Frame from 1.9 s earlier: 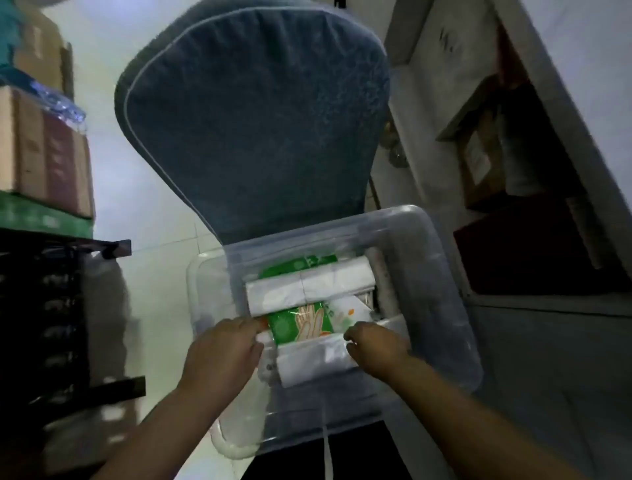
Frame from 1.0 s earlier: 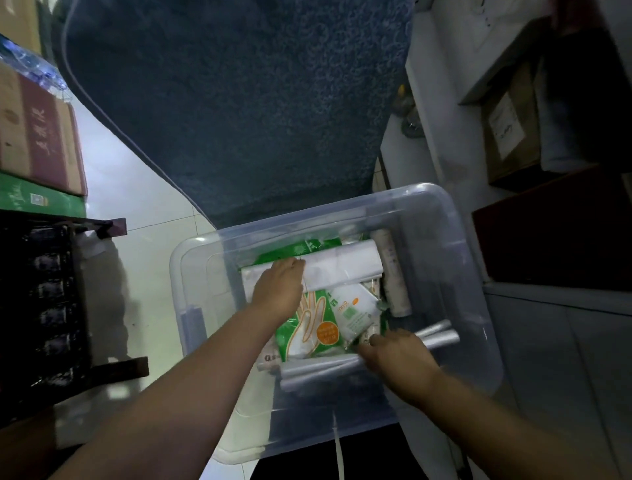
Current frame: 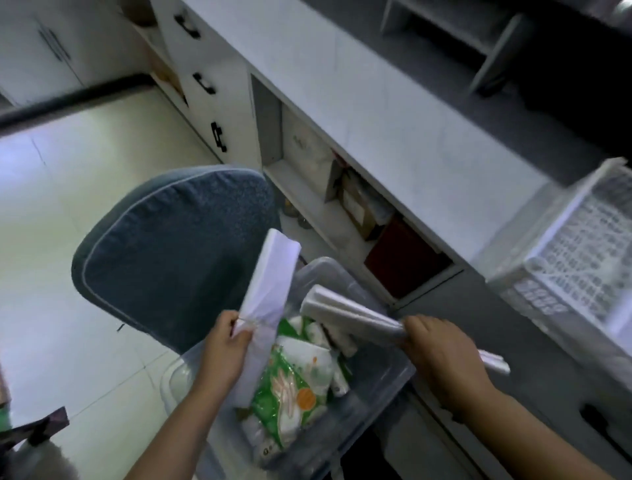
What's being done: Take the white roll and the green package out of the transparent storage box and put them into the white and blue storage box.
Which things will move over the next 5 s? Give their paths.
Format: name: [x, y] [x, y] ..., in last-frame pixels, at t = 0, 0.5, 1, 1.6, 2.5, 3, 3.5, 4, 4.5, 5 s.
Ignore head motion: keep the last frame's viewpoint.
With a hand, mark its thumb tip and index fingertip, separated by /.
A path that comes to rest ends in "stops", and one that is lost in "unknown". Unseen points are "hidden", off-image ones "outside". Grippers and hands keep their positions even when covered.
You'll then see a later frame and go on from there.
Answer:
banded bundle of white plastic bags: [262, 312] [583, 218] [627, 247] [584, 235] stops
banded bundle of white plastic bags: [395, 332] outside outside outside [623, 274] outside [626, 267] stops
left hand: [250, 325]/[248, 325] [578, 214]/[570, 208] outside outside outside outside outside outside [329, 333]/[329, 328] [206, 401]/[214, 397]
right hand: [400, 356]/[408, 350] outside outside outside outside outside outside outside [447, 284]/[437, 287] [321, 377]/[315, 377]

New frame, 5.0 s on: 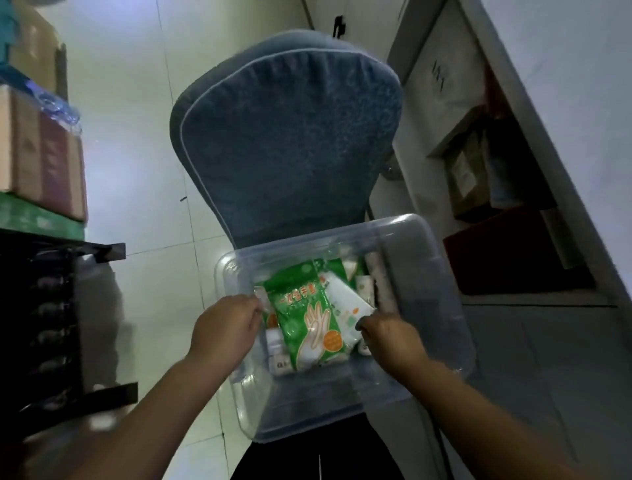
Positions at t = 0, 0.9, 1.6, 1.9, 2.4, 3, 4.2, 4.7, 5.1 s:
green disposable glove package: [306, 317] [299, 299] [256, 282] [269, 289] [332, 270] outside hidden hidden hidden
green and white glove package: [348, 307] [348, 307] [322, 314] [329, 292] [363, 278] hidden hidden hidden hidden
left hand: [255, 308]/[262, 307] [285, 319]/[268, 295] [244, 302]/[243, 293] [258, 308]/[257, 300] [374, 287]/[358, 266] outside outside outside outside
right hand: [369, 339]/[362, 335] [315, 307]/[317, 311] [339, 311]/[348, 307] [337, 303]/[347, 301] [387, 290]/[370, 268] outside unknown

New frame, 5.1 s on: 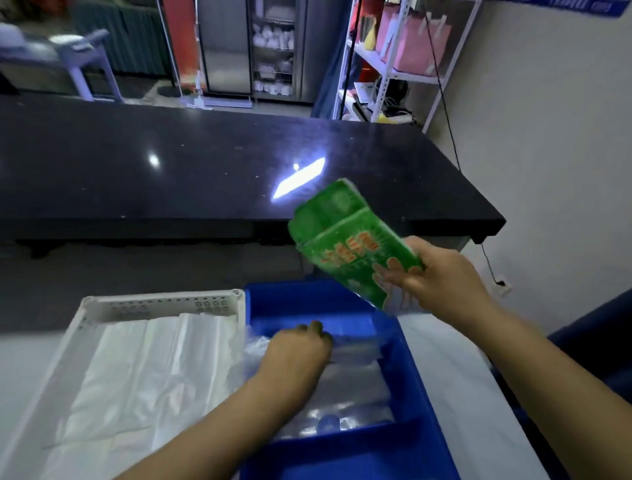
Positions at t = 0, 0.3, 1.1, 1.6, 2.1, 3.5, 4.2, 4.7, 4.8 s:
green disposable glove package: [357, 247] [311, 306] [313, 308] [319, 290] [319, 294] [320, 301] stops
clear plastic packet: [331, 351] [333, 388] [337, 366] [328, 319] [326, 333] [319, 332] stops
left hand: [294, 391]/[305, 368] [323, 455]/[307, 417] [320, 437]/[312, 396] [302, 320]/[309, 312] [300, 328]/[310, 320] unknown
right hand: [380, 273]/[387, 260] [328, 300]/[333, 289] [322, 300]/[306, 263] [362, 319]/[357, 318] [346, 330]/[347, 319] outside outside outside outside

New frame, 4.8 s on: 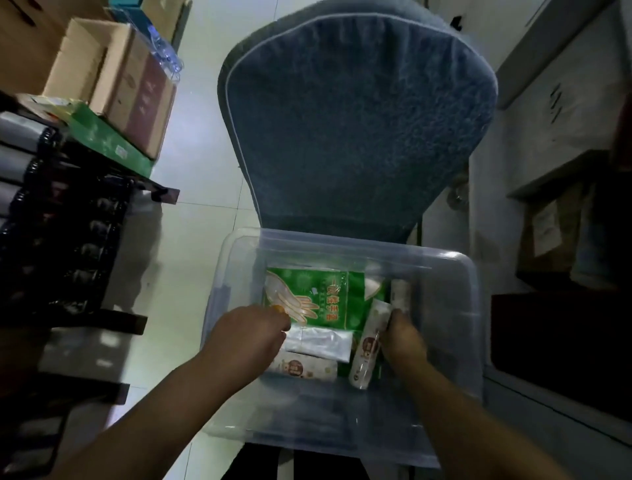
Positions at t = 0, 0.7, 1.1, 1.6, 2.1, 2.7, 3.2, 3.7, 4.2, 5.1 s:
white roll with printed label: [369, 344] [376, 337] [346, 320] [290, 307] [297, 311] [279, 354] hidden hidden hidden hidden
white roll with printed label: [400, 305] [400, 305] [400, 305] [391, 315] [389, 335] [430, 479] hidden hidden hidden hidden
left hand: [273, 341]/[272, 342] [291, 362]/[300, 347] [320, 349]/[315, 309] [273, 337]/[266, 312] [282, 339]/[273, 312] [244, 402]/[241, 366] unknown
right hand: [387, 324]/[389, 318] [391, 302]/[399, 290] [395, 303]/[388, 307] [373, 346]/[404, 327] [393, 355]/[394, 343] outside unknown

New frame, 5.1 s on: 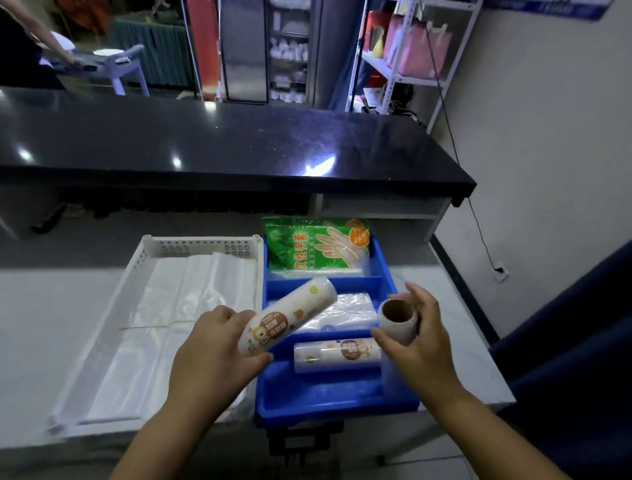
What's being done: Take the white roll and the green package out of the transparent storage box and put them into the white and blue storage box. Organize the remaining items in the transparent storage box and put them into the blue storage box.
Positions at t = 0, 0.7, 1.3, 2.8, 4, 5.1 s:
white roll with printed label: [284, 317] [380, 381] [358, 388] hidden hidden hidden
cling film roll: [397, 341] [515, 323] [369, 313] [276, 447] hidden hidden
left hand: [276, 355]/[264, 316] [363, 393]/[355, 361] [295, 339]/[294, 321] unknown
right hand: [371, 333]/[399, 286] [503, 302]/[558, 281] [345, 340]/[356, 286] outside outside outside

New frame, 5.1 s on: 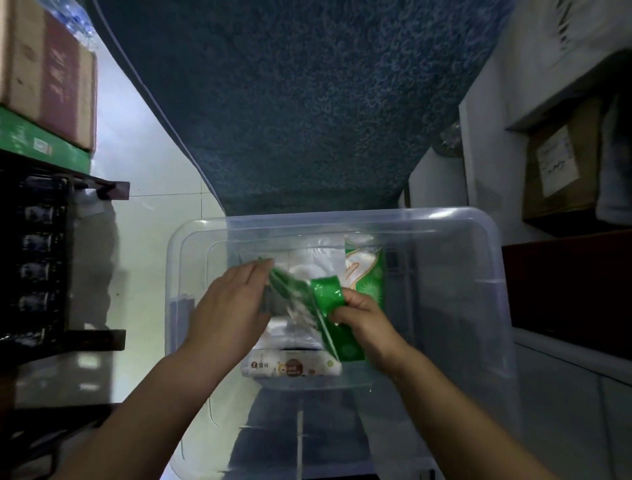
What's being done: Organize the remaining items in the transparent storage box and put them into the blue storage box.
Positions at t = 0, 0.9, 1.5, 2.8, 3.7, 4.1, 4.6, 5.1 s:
green disposable glove package: [311, 312] [275, 258] [356, 308] [385, 303] [385, 303] [385, 303] hidden hidden
green disposable glove package: [365, 282] [364, 301] [396, 248] hidden hidden hidden hidden hidden
small bundle of translucent bags: [311, 262] [311, 262] [311, 262] [257, 268] [161, 325] [135, 354] hidden hidden
small bundle of translucent bags: [288, 334] [288, 334] [288, 334] [288, 334] [288, 334] [293, 337] [341, 367] hidden
left hand: [259, 320]/[272, 271] [241, 284]/[236, 278] [307, 299]/[305, 273] [214, 313]/[226, 297] [209, 303]/[199, 265] [180, 321]/[178, 289] [126, 366]/[131, 336] unknown
right hand: [327, 320]/[320, 313] [384, 313]/[390, 312] [383, 311]/[380, 305] [296, 274]/[296, 273] [286, 299]/[291, 299] [299, 336]/[300, 323] [329, 409]/[330, 409] unknown

